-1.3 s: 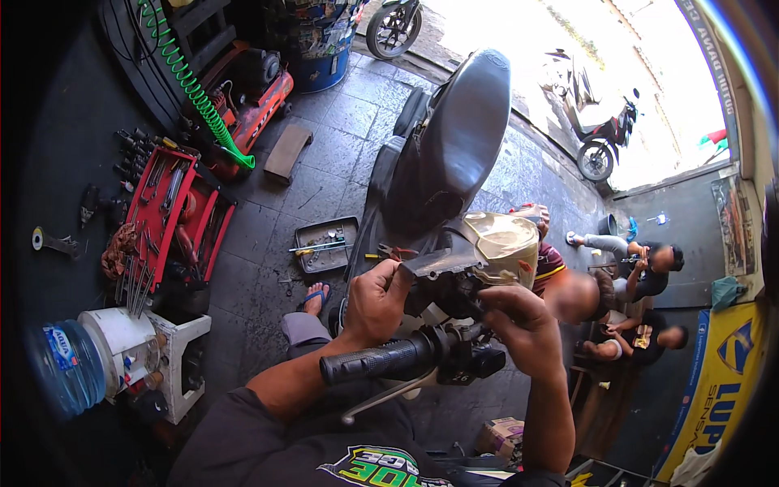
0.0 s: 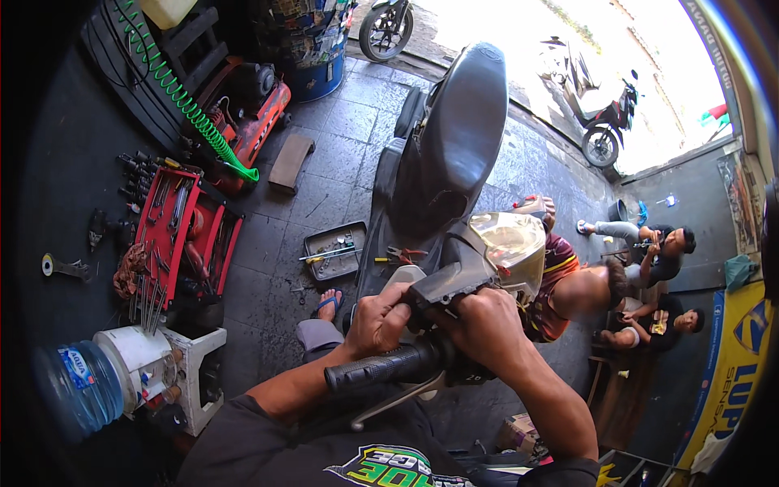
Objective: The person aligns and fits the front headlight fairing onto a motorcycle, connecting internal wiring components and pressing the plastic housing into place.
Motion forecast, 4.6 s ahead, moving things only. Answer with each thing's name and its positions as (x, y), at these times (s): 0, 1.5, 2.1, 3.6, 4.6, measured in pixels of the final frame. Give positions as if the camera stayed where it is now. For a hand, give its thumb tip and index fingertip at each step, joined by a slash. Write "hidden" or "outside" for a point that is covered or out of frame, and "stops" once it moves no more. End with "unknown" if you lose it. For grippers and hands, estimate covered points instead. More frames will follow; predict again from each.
left hand: (406, 308)/(418, 285) (418, 318)/(406, 286) (426, 312)/(414, 287) stops
right hand: (436, 312)/(451, 309) (408, 304)/(416, 299) (507, 339)/(508, 330) (474, 312)/(467, 297) (463, 313)/(452, 298)

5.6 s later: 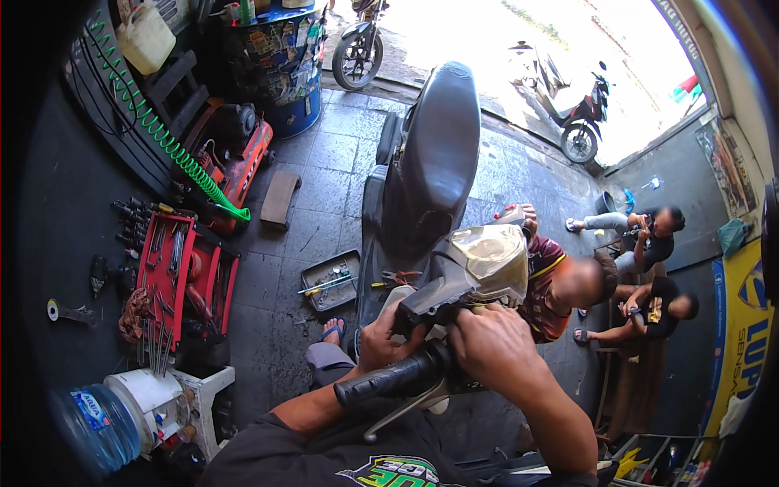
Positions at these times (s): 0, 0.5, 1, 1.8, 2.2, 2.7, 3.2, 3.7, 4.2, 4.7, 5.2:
left hand: (425, 328)/(412, 300) (424, 330)/(413, 299) (420, 339)/(412, 299) (419, 339)/(413, 298) (419, 339)/(413, 297) (416, 339)/(409, 299) (417, 334)/(411, 300) (414, 331)/(406, 308) (414, 331)/(406, 309) (414, 326)/(401, 305) (405, 326)/(394, 295)
right hand: (458, 330)/(467, 325) (439, 330)/(451, 327) (435, 330)/(447, 325) (445, 329)/(437, 318) (439, 330)/(434, 319) (436, 331)/(431, 320) (433, 330)/(436, 324) (428, 329)/(427, 322) (427, 323)/(432, 321) (507, 328)/(508, 315) (516, 345)/(516, 331)

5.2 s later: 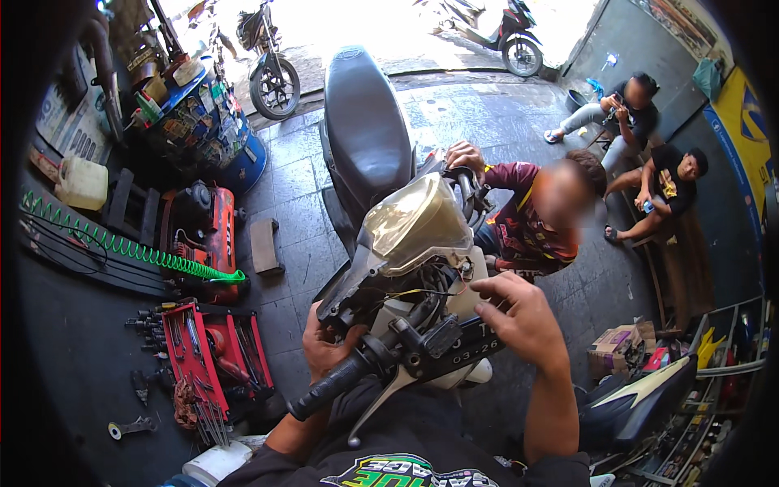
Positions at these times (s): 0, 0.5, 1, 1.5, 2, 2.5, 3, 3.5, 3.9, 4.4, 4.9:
left hand: (363, 324)/(342, 299) (353, 319)/(340, 300) (350, 311)/(342, 301) (344, 307)/(340, 299) (356, 312)/(349, 298) (351, 312)/(342, 301) (356, 311)/(345, 300) (350, 305)/(338, 297) (343, 310)/(332, 291) (343, 315)/(340, 296) (322, 302)/(337, 296)
right hand: (482, 303)/(479, 286) (392, 303)/(390, 286) (383, 301)/(387, 301) (381, 305)/(387, 307) (382, 306)/(384, 304) (384, 307)/(389, 306) (385, 306)/(387, 304) (384, 302)/(387, 302) (379, 311)/(384, 313) (381, 319)/(386, 319) (375, 317)/(381, 316)

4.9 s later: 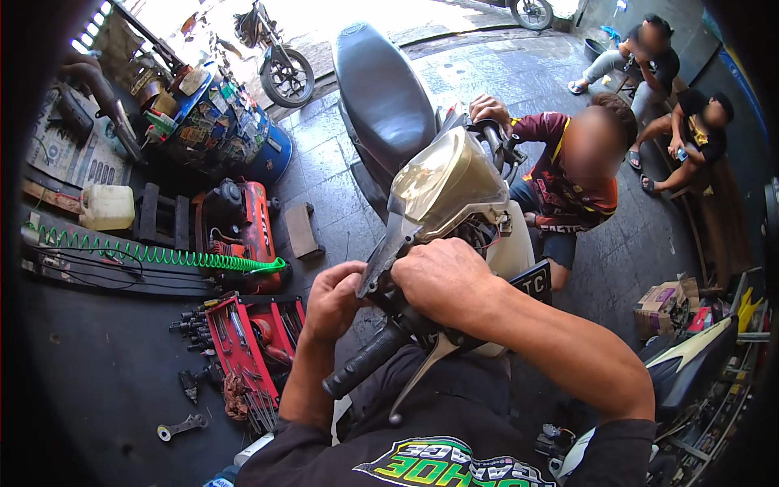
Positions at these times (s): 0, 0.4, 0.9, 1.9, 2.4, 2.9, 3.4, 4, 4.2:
left hand: (356, 275)/(372, 267) (366, 272)/(371, 272) (361, 269)/(365, 269) (367, 261)/(377, 250) (367, 265)/(375, 258) (368, 276)/(374, 270) stops
right hand: (412, 284)/(418, 283) (413, 282)/(416, 282) (403, 280)/(406, 282) (415, 283)/(414, 279) (427, 299)/(418, 287) (424, 305)/(408, 291) (426, 306)/(407, 292) (426, 313)/(402, 297) (418, 315)/(403, 300)

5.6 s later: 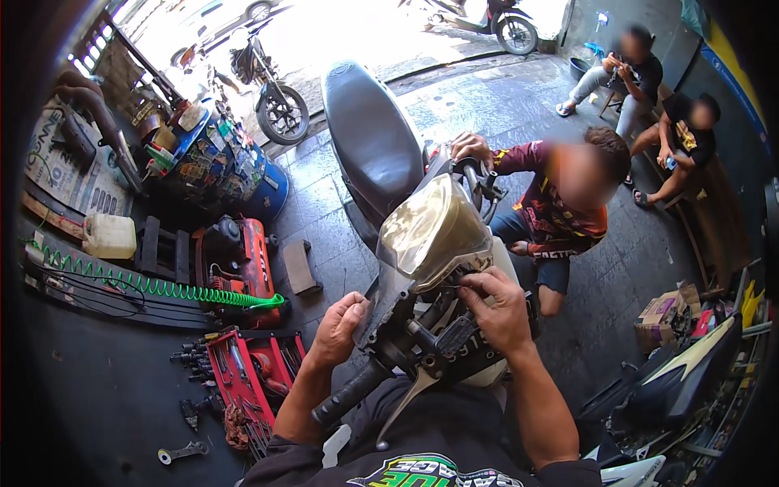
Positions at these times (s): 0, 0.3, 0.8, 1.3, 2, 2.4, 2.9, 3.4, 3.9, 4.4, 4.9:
left hand: (361, 305)/(369, 314) (359, 305)/(366, 313) (362, 316)/(368, 316) (367, 307)/(374, 311) (381, 305)/(393, 313) (379, 322)/(383, 322) (366, 330)/(377, 321) (356, 326)/(365, 321) (356, 307)/(366, 305) (360, 321)/(360, 317) (363, 323)/(368, 314)
right hand: (465, 290)/(465, 280) (456, 302)/(447, 286) (451, 303)/(438, 293) (470, 295)/(460, 282) (437, 296)/(419, 276) (519, 309)/(512, 295) (499, 319)/(491, 313) (471, 287)/(471, 278) (466, 294)/(467, 280) (474, 289)/(465, 288) (453, 269)/(449, 258)

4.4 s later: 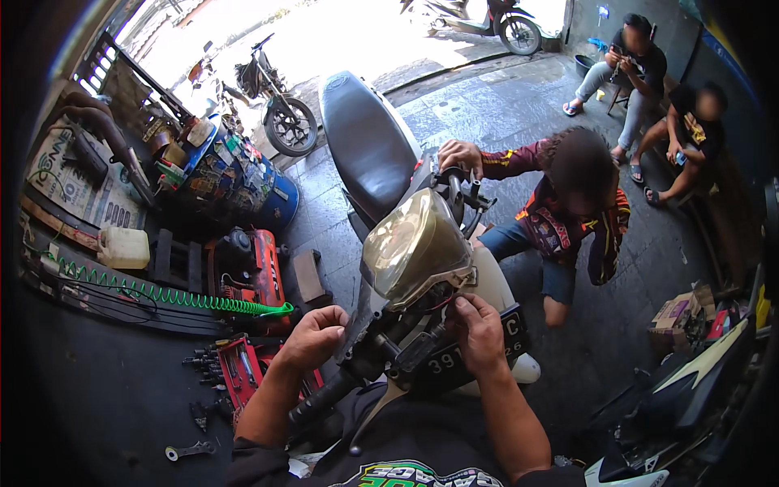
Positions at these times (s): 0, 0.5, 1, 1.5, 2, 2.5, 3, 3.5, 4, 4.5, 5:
headlight fairing with clear lens: (411, 253) (409, 253) (410, 253) (391, 252) (399, 244) (404, 248) (374, 224) (393, 235) (405, 244) (411, 246) (417, 253)
left hand: (344, 330)/(345, 327) (347, 332)/(353, 324) (342, 330)/(349, 325) (325, 320)/(334, 305) (331, 315)/(341, 305) (336, 319)/(347, 301) (306, 311)/(306, 290) (314, 302)/(321, 289) (320, 307)/(334, 297) (341, 319)/(348, 313) (357, 324)/(365, 319)
right hand: (458, 301)/(449, 300) (437, 281)/(434, 270) (444, 268)/(438, 266) (426, 262)/(423, 248) (436, 266)/(439, 260) (431, 259)/(432, 251) (455, 261)/(462, 239) (440, 261)/(443, 250) (451, 254)/(457, 244) (444, 263)/(452, 252) (473, 271)/(478, 260)

